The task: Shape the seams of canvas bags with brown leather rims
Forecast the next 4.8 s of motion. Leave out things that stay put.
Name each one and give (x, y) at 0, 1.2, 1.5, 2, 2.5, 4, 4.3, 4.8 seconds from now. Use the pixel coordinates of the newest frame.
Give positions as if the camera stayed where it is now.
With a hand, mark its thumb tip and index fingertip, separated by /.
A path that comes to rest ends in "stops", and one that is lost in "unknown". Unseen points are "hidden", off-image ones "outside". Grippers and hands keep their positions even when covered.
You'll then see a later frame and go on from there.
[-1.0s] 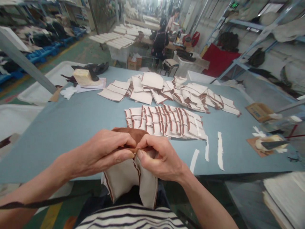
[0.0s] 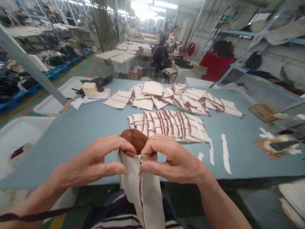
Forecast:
canvas bag with brown leather rim: (141, 178) (140, 176) (140, 177) (137, 179) (140, 180) (140, 175) (139, 173) (140, 172)
left hand: (129, 163)/(131, 157) (141, 153)/(131, 162) (139, 154)/(131, 162) (139, 156)/(133, 163) (139, 159)/(135, 166) (142, 157)/(128, 165) (141, 155)/(127, 162) (133, 149)/(129, 154)
right hand: (137, 165)/(147, 167) (142, 155)/(143, 163) (144, 154)/(144, 160) (141, 157)/(145, 163) (146, 160)/(147, 165) (139, 160)/(145, 160) (140, 157)/(145, 159) (137, 148)/(147, 153)

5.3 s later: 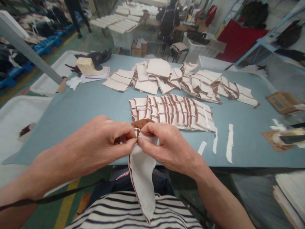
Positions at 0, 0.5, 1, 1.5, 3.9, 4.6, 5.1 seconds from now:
canvas bag with brown leather rim: (142, 167) (141, 166) (144, 170) (142, 168) (161, 130) (132, 126) (126, 115)
short white tape strip: (202, 149) (202, 149) (202, 149) (202, 149) (191, 128) (140, 106) (141, 111)
right hand: (141, 139)/(149, 145) (135, 137)/(149, 141) (142, 146)/(146, 149) (145, 142)/(151, 149) (189, 123)/(189, 131) (142, 106)/(147, 115) (144, 115)/(140, 118)

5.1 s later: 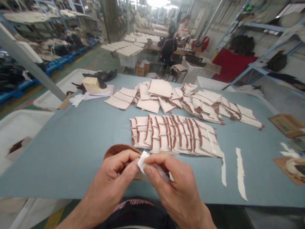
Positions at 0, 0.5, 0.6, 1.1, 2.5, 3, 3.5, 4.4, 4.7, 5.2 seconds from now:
canvas bag with brown leather rim: (126, 160) (143, 170) (143, 172) (136, 171) (133, 173) (134, 172) (139, 174) (148, 189) (149, 209) (150, 222)
short white tape strip: (144, 162) (153, 156) (153, 157) (150, 167) (143, 164) (144, 165) (148, 168) (148, 175) (150, 193) (147, 211)
left hand: (142, 159)/(143, 172) (143, 152)/(141, 173) (144, 152)/(141, 173) (144, 154)/(141, 173) (138, 152)/(136, 171) (143, 158)/(140, 169) (148, 166)/(146, 172) (142, 163)/(143, 170) (144, 171)/(145, 184) (137, 181)/(141, 188)
right hand: (147, 162)/(143, 166) (158, 158)/(152, 160) (158, 160)/(152, 164) (155, 166)/(147, 170) (149, 164)/(142, 166) (150, 166)/(140, 163) (154, 169)/(144, 164) (153, 169)/(147, 166) (155, 188)/(152, 150) (151, 186)/(156, 192)

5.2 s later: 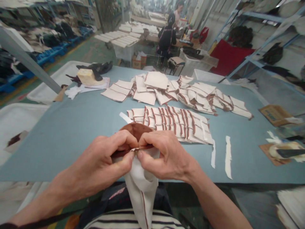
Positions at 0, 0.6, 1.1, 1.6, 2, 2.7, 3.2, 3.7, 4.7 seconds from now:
canvas bag with brown leather rim: (141, 177) (137, 184) (137, 188) (133, 199) (136, 206) (117, 177) (36, 187) (8, 190) (8, 190)
short white tape strip: (138, 169) (136, 181) (135, 188) (133, 194) (134, 203) hidden hidden hidden hidden
canvas bag with brown leather rim: (139, 116) (139, 116) (139, 116) (139, 116) (139, 116) (139, 116) (139, 116) (139, 116) (120, 128)
canvas bag with brown leather rim: (131, 116) (131, 116) (131, 116) (131, 116) (131, 116) (131, 116) (131, 116) (131, 116) (104, 117)
left hand: (130, 150)/(134, 156) (129, 164)/(142, 171) (130, 165)/(134, 170) (132, 173)/(127, 179) (136, 174)/(120, 189) (139, 217)/outside unknown
right hand: (142, 153)/(146, 158) (139, 173)/(140, 170) (147, 172)/(144, 176) (144, 178)/(142, 183) (144, 179)/(143, 189) (149, 221)/(142, 194) (151, 140)/(146, 144) (147, 152)/(147, 157) (132, 132)/(133, 132)

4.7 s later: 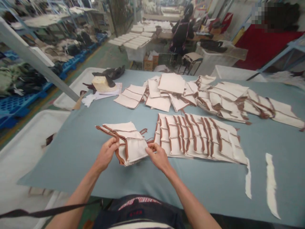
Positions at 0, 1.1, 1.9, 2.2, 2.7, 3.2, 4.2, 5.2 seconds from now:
canvas bag with brown leather rim: (133, 146) (150, 174) (174, 213) outside outside outside outside outside
canvas bag with brown leather rim: (117, 132) (112, 154) stops
left hand: (122, 140)/(120, 145) (100, 148)/(97, 144) (150, 197)/(151, 206) (150, 206)/(154, 221) outside outside outside outside
right hand: (146, 147)/(147, 147) (166, 154)/(166, 162) (173, 166)/(179, 179) (167, 201)/(167, 196) unknown

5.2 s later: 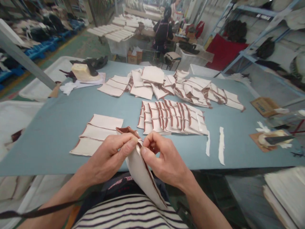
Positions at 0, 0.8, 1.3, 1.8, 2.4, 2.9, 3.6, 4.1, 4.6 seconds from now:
canvas bag with brown leather rim: (142, 169) (144, 168) (142, 162) (141, 164) (140, 166) (141, 166) (143, 168) (143, 169) (146, 173)
left hand: (137, 140)/(126, 156) (137, 143)/(140, 158) (135, 137)/(123, 155) (131, 142)/(128, 146) (134, 146)/(131, 156) (133, 147)/(134, 153) (134, 144)/(128, 156) (138, 146)/(138, 152) (140, 148)/(140, 158)
right hand: (141, 150)/(145, 152) (134, 139)/(146, 151) (143, 153)/(143, 157) (140, 146)/(142, 150) (141, 148)/(141, 154) (139, 146)/(140, 147) (140, 143)/(138, 148) (141, 145)/(140, 147) (145, 145)/(144, 150)

